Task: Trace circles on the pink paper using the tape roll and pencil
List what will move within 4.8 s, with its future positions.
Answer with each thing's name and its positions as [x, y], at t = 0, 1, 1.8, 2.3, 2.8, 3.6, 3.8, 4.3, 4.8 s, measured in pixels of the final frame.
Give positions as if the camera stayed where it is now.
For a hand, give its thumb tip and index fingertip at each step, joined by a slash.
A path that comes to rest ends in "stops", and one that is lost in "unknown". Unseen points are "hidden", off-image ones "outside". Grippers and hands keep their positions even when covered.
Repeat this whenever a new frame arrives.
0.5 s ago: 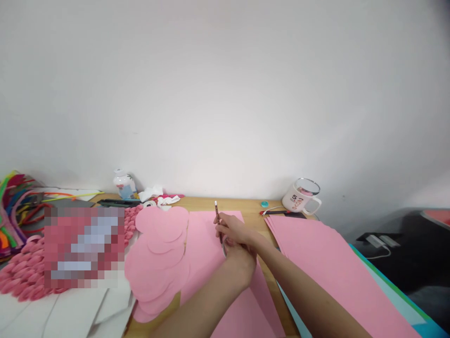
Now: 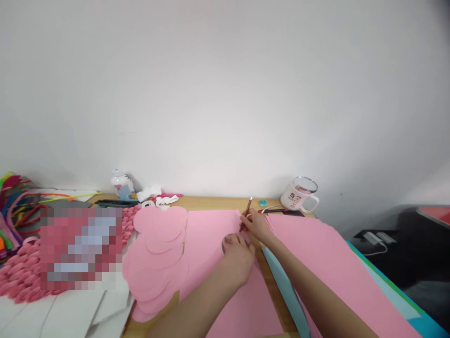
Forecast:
brown pencil: [246, 213] hidden [243, 210] hidden hidden [207, 212] [216, 212] [234, 219] [244, 245]
thin tape roll: [234, 245] [238, 243] [209, 243] [208, 240] stops
left hand: [239, 269]/[244, 247] [233, 271]/[240, 256] [210, 256]/[210, 254] [206, 252]/[210, 249] [207, 255]/[215, 242] [206, 256]/[216, 246] [206, 254]/[217, 245] [205, 250]/[215, 249] [211, 247]/[216, 248]

